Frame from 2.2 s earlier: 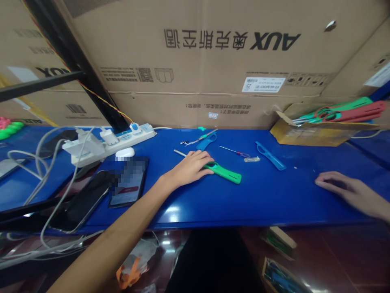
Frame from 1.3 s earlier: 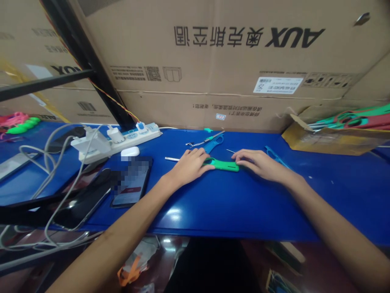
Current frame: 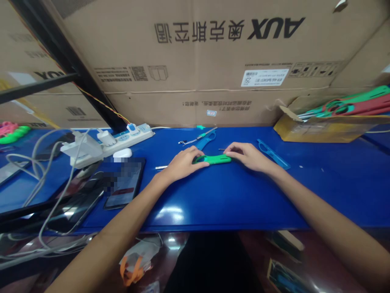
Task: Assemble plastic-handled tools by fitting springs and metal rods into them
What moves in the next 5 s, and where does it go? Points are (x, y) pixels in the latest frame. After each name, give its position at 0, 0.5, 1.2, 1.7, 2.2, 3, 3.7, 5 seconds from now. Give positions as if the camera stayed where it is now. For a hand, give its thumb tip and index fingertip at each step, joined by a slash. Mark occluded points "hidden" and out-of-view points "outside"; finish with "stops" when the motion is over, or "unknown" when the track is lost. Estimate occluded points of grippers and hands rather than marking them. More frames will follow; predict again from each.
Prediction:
small red-handled screwdriver: hidden hidden (243, 136) (258, 127) (251, 139) (246, 141) (244, 146) (243, 145)
left hand: (209, 164)/(205, 158) (209, 163)/(204, 158) (208, 164)/(206, 159) (212, 170)/(211, 164) (212, 169)/(211, 163) stops
right hand: (225, 153)/(225, 156) (226, 157)/(226, 158) (239, 140)/(241, 140) (252, 123)/(256, 129) (238, 135)/(244, 142) (235, 138)/(239, 142) (241, 136)/(237, 137) (245, 136)/(235, 128)

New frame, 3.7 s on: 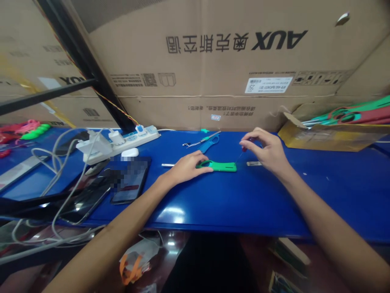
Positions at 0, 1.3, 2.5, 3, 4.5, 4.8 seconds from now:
right hand: (242, 140)/(238, 141) (246, 141)/(237, 133) (239, 143)/(234, 135) (243, 142)/(234, 132) (245, 140)/(238, 134) (244, 145)/(236, 137)

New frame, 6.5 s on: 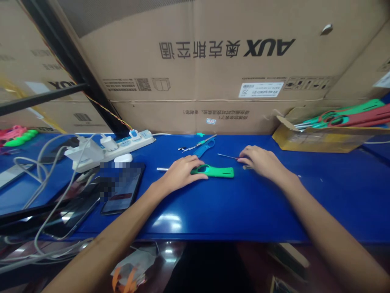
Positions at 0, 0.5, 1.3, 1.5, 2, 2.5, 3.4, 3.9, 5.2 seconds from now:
green utility lighter with metal nozzle: (205, 171) (210, 155) (226, 150) (224, 147) (301, 101) (343, 109) (348, 112) stops
blue plastic handle half: (277, 167) (277, 167) (277, 167) (277, 167) (277, 167) (277, 167) (277, 167) (258, 151) (209, 181)
blue plastic handle half: (204, 148) (204, 148) (204, 148) (204, 148) (204, 148) (204, 148) (202, 152) (200, 153) (201, 156)
metal rod with green collar and wires: (199, 143) (199, 143) (199, 143) (199, 143) (199, 143) (199, 143) (198, 143) (199, 144) (206, 125)
left hand: (209, 177)/(205, 167) (203, 157)/(204, 152) (208, 175)/(210, 174) (209, 173)/(209, 173) (206, 171)/(206, 171) (206, 172)/(207, 173) (198, 161)/(195, 161) (190, 160)/(193, 154) (203, 132)/(206, 137)
right hand: (238, 155)/(239, 156) (220, 161)/(223, 161) (234, 154)/(238, 153) (232, 152)/(238, 151) (288, 121)/(293, 126) (356, 75)/(359, 94) (260, 144)/(270, 152) (250, 154)/(255, 151) (231, 147)/(226, 144)

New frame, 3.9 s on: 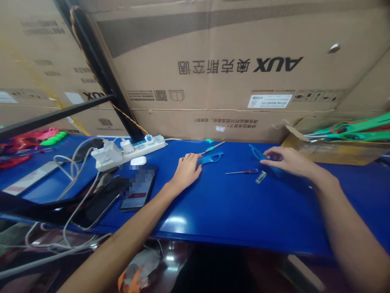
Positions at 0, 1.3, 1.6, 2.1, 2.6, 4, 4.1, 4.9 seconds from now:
blue plastic handle half: (266, 160) (218, 186) stops
metal rod with green collar and wires: (208, 150) (217, 133) (219, 145) (218, 158) (223, 158) (214, 161) (214, 162) (207, 163)
left hand: (199, 165)/(201, 159) (212, 139)/(215, 144) (223, 153)/(224, 154) (230, 166)/(226, 155) (228, 164)/(225, 146) (222, 162)/(220, 160) (222, 162)/(219, 161) (215, 160)/(216, 160)
right hand: (257, 162)/(262, 160) (239, 155)/(235, 151) (224, 164)/(223, 144) (229, 163)/(223, 160) (235, 159)/(229, 158) (236, 161)/(233, 160) (236, 162)/(233, 162) (231, 176)/(229, 176)

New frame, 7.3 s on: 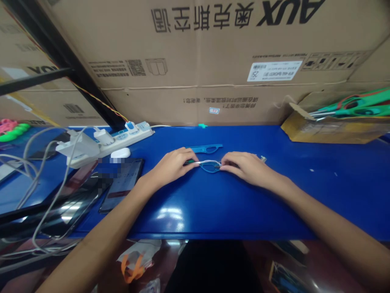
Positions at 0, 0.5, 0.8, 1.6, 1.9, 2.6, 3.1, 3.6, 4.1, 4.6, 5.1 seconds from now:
blue plastic handle half: (213, 167) (213, 167) (213, 167) (215, 167) (216, 166) (220, 169) (222, 169) (222, 168) (217, 169) (215, 168) (220, 169)
metal rod with green collar and wires: (191, 162) (188, 163) (188, 162) (191, 164) (192, 163) (197, 166) (199, 165) (200, 166) (200, 168) (200, 167) (204, 166)
left hand: (199, 164)/(199, 164) (195, 164)/(196, 164) (196, 162)/(197, 165) (199, 167)/(204, 165) (199, 165)/(203, 165) (207, 169)/(209, 169) (209, 167)/(214, 168) (208, 168)/(210, 169) (208, 169)/(211, 168) (208, 168)/(210, 166) (208, 169)/(211, 164)
right hand: (220, 167)/(222, 168) (219, 168)/(221, 169) (221, 165)/(219, 168) (223, 165)/(226, 165) (223, 164)/(226, 165) (229, 167)/(232, 169) (230, 167)/(234, 171) (229, 166)/(234, 169) (221, 165)/(221, 166) (219, 163)/(220, 167) (220, 156)/(212, 152)

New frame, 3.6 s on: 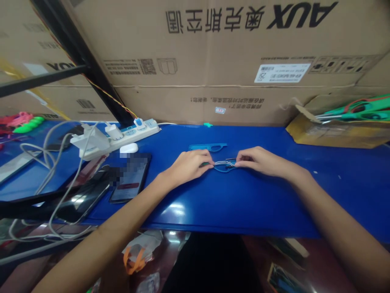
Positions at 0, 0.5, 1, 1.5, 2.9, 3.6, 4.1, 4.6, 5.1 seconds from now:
metal rod with green collar and wires: (205, 164) (204, 165) (205, 164) (208, 163) (210, 161) (213, 163) stops
left hand: (212, 165)/(214, 166) (212, 166)/(215, 166) (212, 166)/(214, 164) (213, 166)/(215, 161) (212, 165)/(219, 161) (213, 169)/(220, 163) stops
right hand: (232, 164)/(238, 168) (225, 163)/(225, 164) (223, 161)/(224, 165) (224, 154)/(216, 150) (226, 159)/(226, 160) (229, 161)/(230, 164) (232, 162)/(230, 165) (233, 165)/(233, 168) (232, 169)/(229, 168)

